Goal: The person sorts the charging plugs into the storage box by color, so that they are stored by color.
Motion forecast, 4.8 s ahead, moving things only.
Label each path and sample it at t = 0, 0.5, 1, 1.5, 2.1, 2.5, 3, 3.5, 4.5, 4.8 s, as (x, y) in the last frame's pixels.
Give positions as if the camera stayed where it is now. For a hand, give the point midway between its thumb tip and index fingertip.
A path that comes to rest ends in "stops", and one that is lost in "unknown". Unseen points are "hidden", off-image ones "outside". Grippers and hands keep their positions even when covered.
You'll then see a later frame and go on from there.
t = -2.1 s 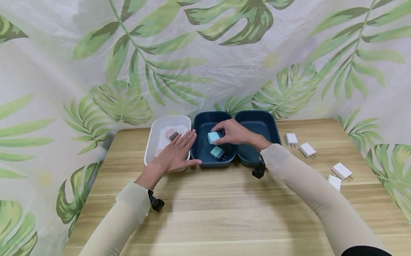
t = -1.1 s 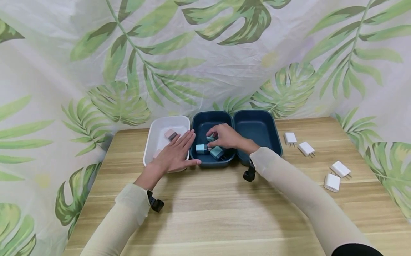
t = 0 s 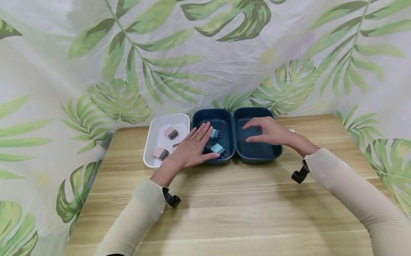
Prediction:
white charging plug: (292, 131) (292, 131) (292, 131) (289, 135) (289, 135) (290, 135) (291, 133) (291, 126) (262, 128) (256, 132)
left hand: (208, 141) (228, 142) (238, 141) unknown
right hand: (237, 136) (260, 137) (279, 134) (281, 135) (280, 136) (280, 136) (282, 134) (283, 128) (253, 129) (248, 133)

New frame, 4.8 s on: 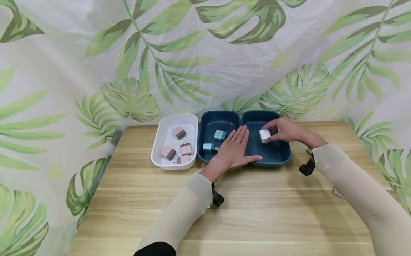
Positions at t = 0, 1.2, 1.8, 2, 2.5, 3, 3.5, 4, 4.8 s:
right hand: (256, 136) (265, 132) (283, 132) (287, 133) (296, 140) (301, 148) (302, 151) stops

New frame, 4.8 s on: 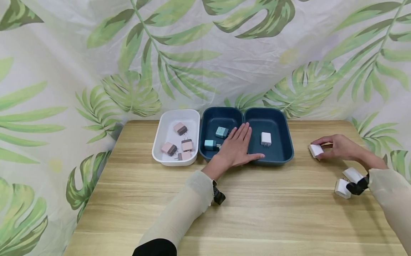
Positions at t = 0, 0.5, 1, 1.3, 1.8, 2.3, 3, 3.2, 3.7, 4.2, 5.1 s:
white charging plug: (316, 150) (314, 143) (312, 135) (306, 131) (294, 126) (277, 124) (263, 123) (261, 124) (259, 125) (256, 127) (256, 127)
right hand: (304, 152) (303, 145) (300, 137) (296, 133) (283, 127) (266, 125) (252, 123) (250, 123) (248, 124) (255, 121) (278, 127)

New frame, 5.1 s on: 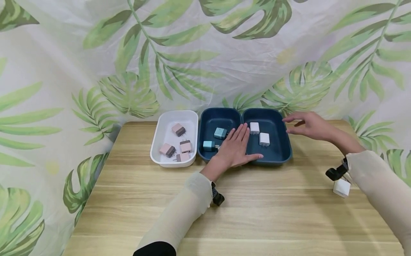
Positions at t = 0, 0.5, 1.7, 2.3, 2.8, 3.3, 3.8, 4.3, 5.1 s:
white charging plug: (342, 188) (342, 188) (342, 188) (342, 188) (337, 188) (333, 185) (324, 180) (322, 172) (312, 151)
right hand: (276, 127) (296, 143) (328, 180) (328, 185) (324, 187) (320, 184) (312, 182) (309, 174) (301, 154)

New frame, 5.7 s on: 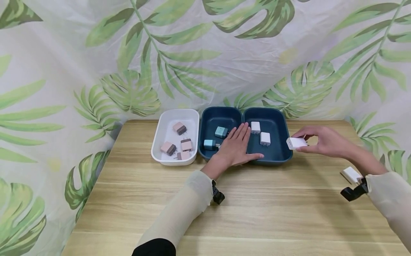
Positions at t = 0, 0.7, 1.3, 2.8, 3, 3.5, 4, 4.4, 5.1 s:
white charging plug: (297, 143) (273, 142) (267, 149) stops
right hand: (286, 146) (263, 144) (257, 150) (277, 143) (284, 143) (306, 153) (322, 163) (329, 168) (334, 176)

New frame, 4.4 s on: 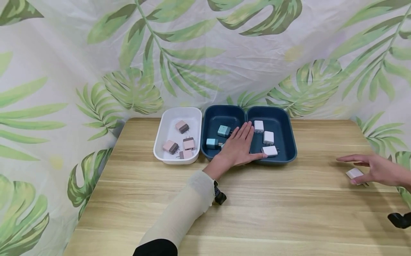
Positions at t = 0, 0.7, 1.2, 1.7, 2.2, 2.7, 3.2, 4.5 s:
white charging plug: (356, 175) (358, 177) (357, 179) (352, 176) (348, 170) (342, 161) (333, 155) (303, 138)
right hand: (334, 169) (339, 177) (341, 178) (337, 175) (334, 169) (327, 162) (318, 155) (289, 139)

